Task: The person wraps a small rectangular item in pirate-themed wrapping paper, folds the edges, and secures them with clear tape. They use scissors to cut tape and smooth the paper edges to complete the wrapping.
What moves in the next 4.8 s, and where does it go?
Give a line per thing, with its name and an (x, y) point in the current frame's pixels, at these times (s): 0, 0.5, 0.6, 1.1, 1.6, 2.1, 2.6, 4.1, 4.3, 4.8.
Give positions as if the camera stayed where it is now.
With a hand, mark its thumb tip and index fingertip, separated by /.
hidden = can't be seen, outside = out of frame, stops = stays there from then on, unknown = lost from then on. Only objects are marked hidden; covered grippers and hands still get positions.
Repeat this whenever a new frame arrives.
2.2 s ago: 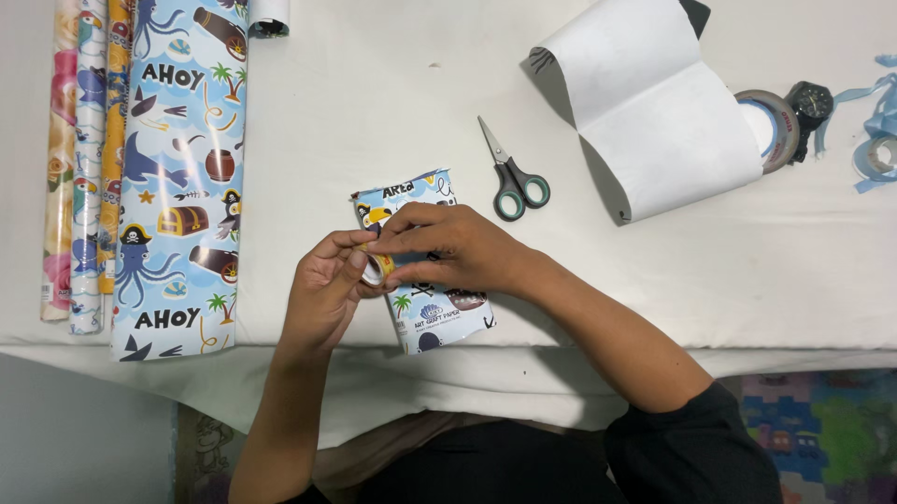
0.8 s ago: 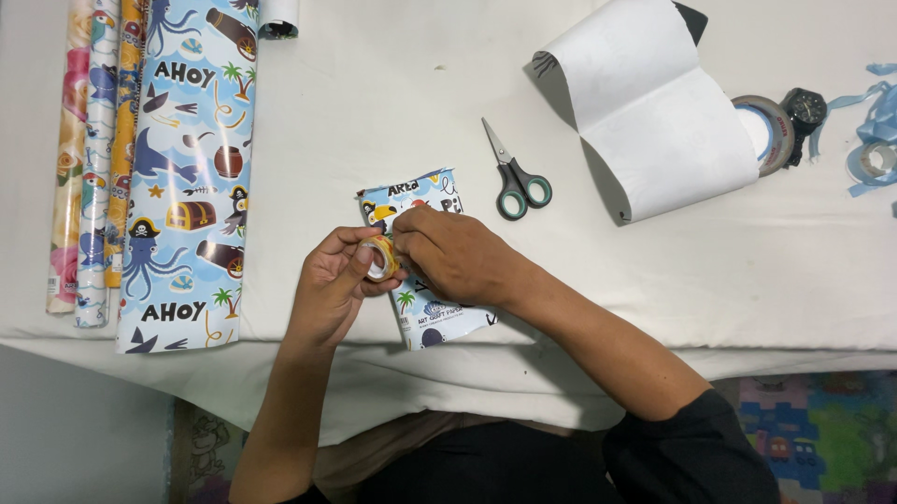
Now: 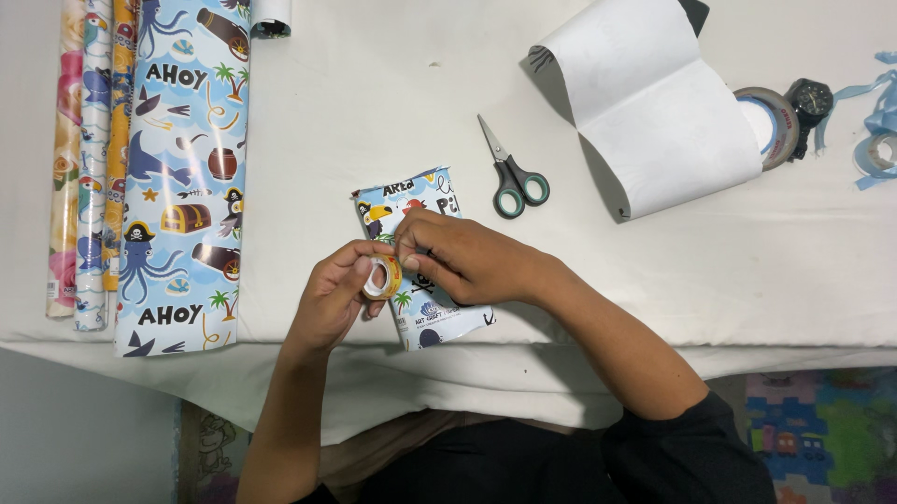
small yellow tape roll: (380, 277) (383, 288) (386, 284) (364, 269) (384, 236) (424, 184) (407, 191) (392, 224) stops
package wrapped in pirate paper: (423, 260) (423, 260) (423, 260) (423, 260) (423, 260) (425, 262) (449, 267) (465, 229) stops
left hand: (369, 258)/(394, 252) (393, 301)/(400, 268) (387, 298)/(397, 265) (347, 284)/(370, 240) (374, 256)/(365, 210) (380, 211)/(371, 189) (380, 245)/(371, 221) (379, 242)/(379, 213) (382, 251)/(377, 215) (389, 262)/(376, 235)
right hand: (413, 266)/(411, 260) (411, 259)/(414, 255) (411, 260)/(415, 255) (410, 246)/(395, 237) (399, 242)/(386, 201) (426, 193)/(434, 167) (415, 205)/(413, 174) (414, 241)/(386, 221) (413, 243)/(381, 220) (410, 250)/(374, 224)

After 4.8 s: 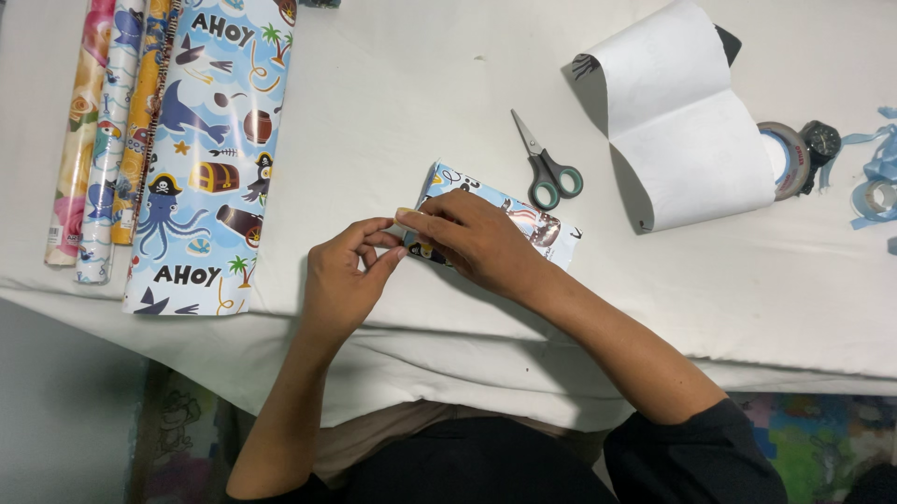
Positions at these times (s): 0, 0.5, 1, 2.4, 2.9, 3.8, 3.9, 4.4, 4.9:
small yellow tape roll: (411, 220) (409, 224) (411, 222) (415, 227) (412, 228) (417, 221) (419, 221) (429, 222) (433, 232)
left hand: (400, 254)/(389, 225) (402, 254)/(392, 225) (403, 253)/(401, 241) (408, 250)/(402, 240) (413, 244)/(402, 244) (409, 246)/(400, 232) (405, 248)/(401, 231) (406, 247)/(400, 224) (418, 265)/(411, 233)
right hand: (427, 244)/(398, 214) (424, 248)/(396, 216) (425, 249)/(399, 216) (423, 248)/(401, 208) (422, 244)/(394, 213) (417, 246)/(386, 208) (419, 245)/(389, 208) (428, 250)/(398, 205) (438, 248)/(428, 182)

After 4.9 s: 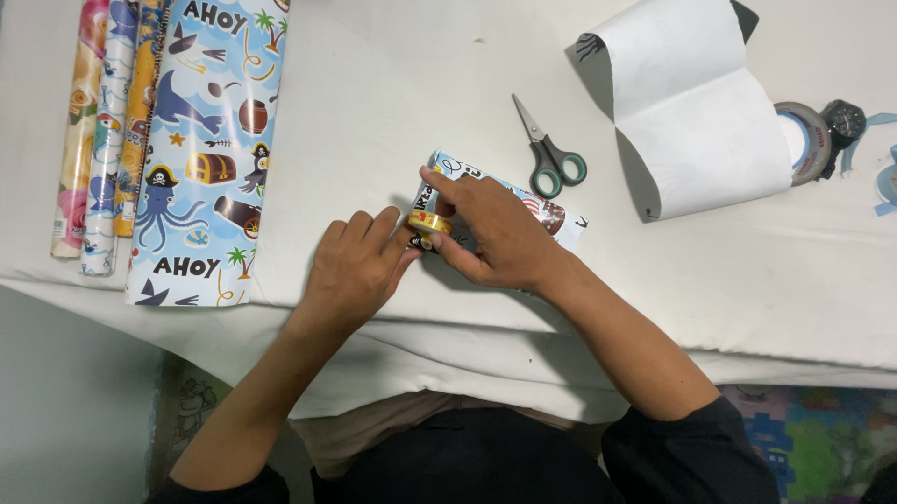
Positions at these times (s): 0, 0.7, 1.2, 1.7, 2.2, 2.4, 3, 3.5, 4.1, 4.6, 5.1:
small yellow tape roll: (429, 224) (407, 204) (404, 224) (388, 224) (387, 187) (386, 189) (391, 197) (389, 204) (387, 204) stops
package wrapped in pirate paper: (493, 218) (466, 248) (462, 271) (425, 286) (419, 250) stops
black and green scissors: (547, 151) (547, 151) (547, 151) (547, 151) (547, 151) (547, 151) (547, 151) (547, 151) (547, 151) (531, 155) (457, 189)
left hand: (416, 258)/(408, 225) (391, 227)/(384, 165) (418, 243)/(391, 207) (396, 246)/(376, 220) (393, 202)/(380, 172) (389, 208)/(383, 176) (395, 216)/(390, 186) (394, 218)/(389, 185) (394, 217)/(387, 184) (387, 214)/(369, 183) (386, 218)/(372, 189)
right hand: (435, 241)/(423, 172) (440, 225)/(433, 169) (436, 227)/(435, 193) (411, 236)/(417, 190) (414, 199)/(407, 153) (415, 198)/(398, 170) (414, 199)/(394, 177) (413, 201)/(388, 178) (471, 177)/(461, 138) (529, 188)/(544, 169) (481, 194)/(450, 188)

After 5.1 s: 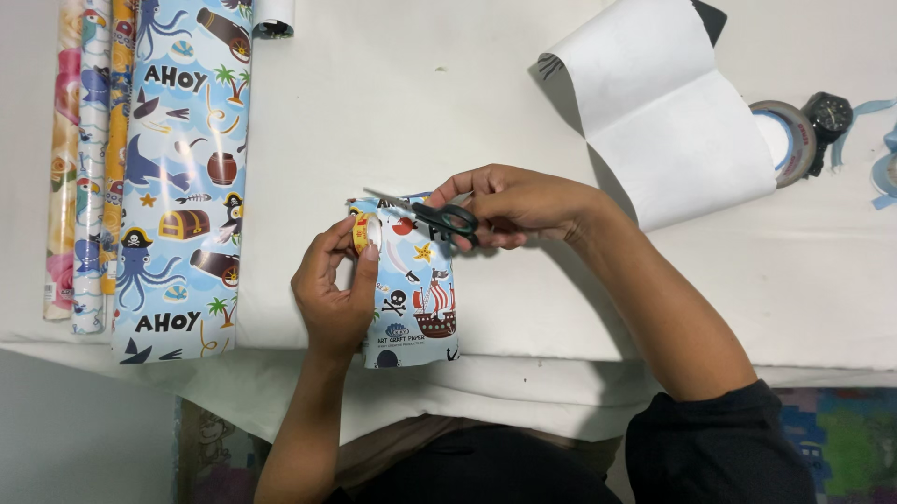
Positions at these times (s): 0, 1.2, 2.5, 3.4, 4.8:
small yellow tape roll: (364, 232) (363, 235) (339, 238) (321, 199) (381, 218)
black and green scissors: (430, 216) (425, 224) (468, 162) stops
left hand: (370, 247)/(354, 220) (367, 249)/(353, 226) (360, 242)/(350, 231) (365, 216)/(361, 201) (372, 241)/(371, 212)
right hand: (459, 216)/(430, 212) (452, 216)/(437, 224) (384, 253)/(369, 231) (396, 231)/(404, 191) (412, 215)/(396, 205)

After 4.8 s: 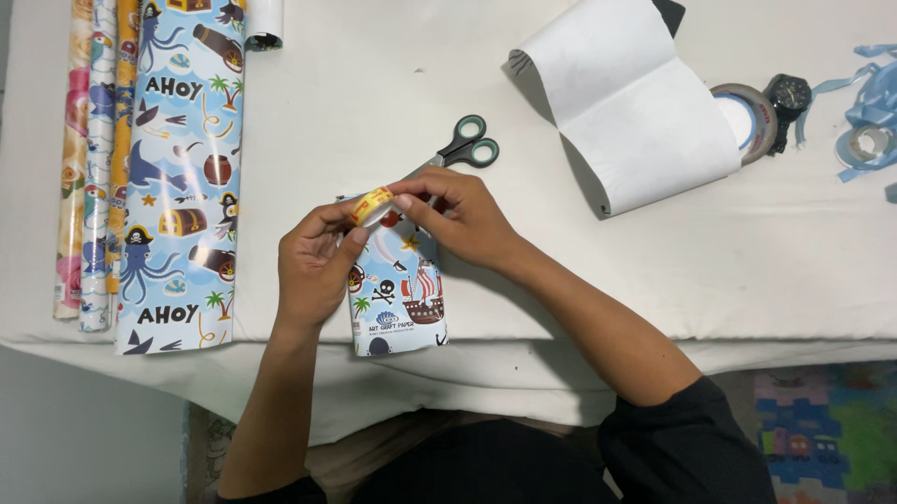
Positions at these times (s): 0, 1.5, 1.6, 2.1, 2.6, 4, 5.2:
small yellow tape roll: (374, 209) (394, 220) (394, 218) (384, 230) (382, 233) (388, 232) (373, 233)
left hand: (366, 231)/(364, 203) (394, 242)/(389, 228) (398, 243)/(391, 227) (404, 258)/(382, 237) (412, 261)/(387, 238) (395, 252)/(365, 224) (401, 256)/(373, 247)
right hand: (403, 204)/(388, 196) (396, 243)/(395, 208) (397, 239)/(394, 202) (406, 217)/(391, 210) (396, 240)/(385, 213) (407, 214)/(396, 217) (388, 255)/(379, 238)

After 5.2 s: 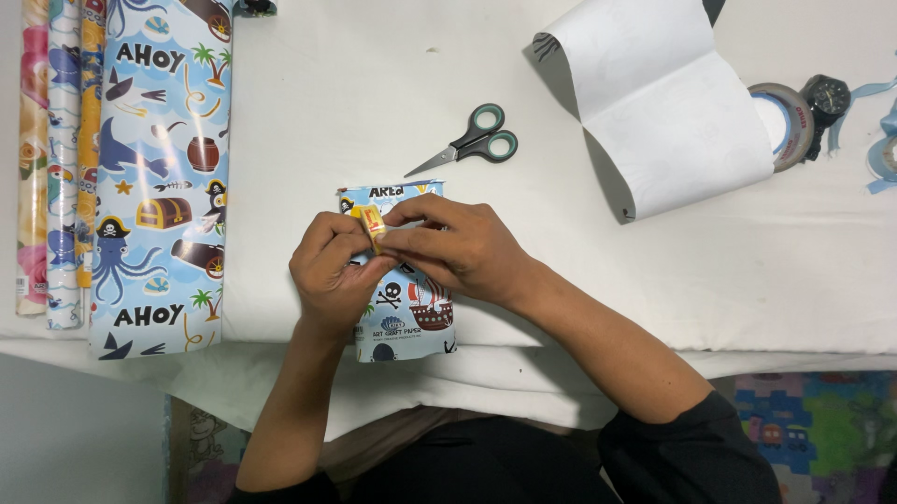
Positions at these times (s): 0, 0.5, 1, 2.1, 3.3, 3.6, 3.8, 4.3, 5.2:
left hand: (402, 253)/(374, 243) (396, 251)/(375, 245) (401, 248)/(379, 244) (407, 251)/(378, 241) (421, 255)/(381, 247) (422, 258)/(381, 247) (419, 256)/(381, 246) (423, 256)/(375, 238) (419, 266)/(377, 240)
right hand: (390, 257)/(381, 238) (393, 255)/(387, 238) (394, 253)/(387, 231) (397, 248)/(392, 232) (407, 248)/(399, 222) (411, 246)/(393, 218) (404, 248)/(395, 219) (418, 230)/(411, 212) (403, 227)/(404, 220)

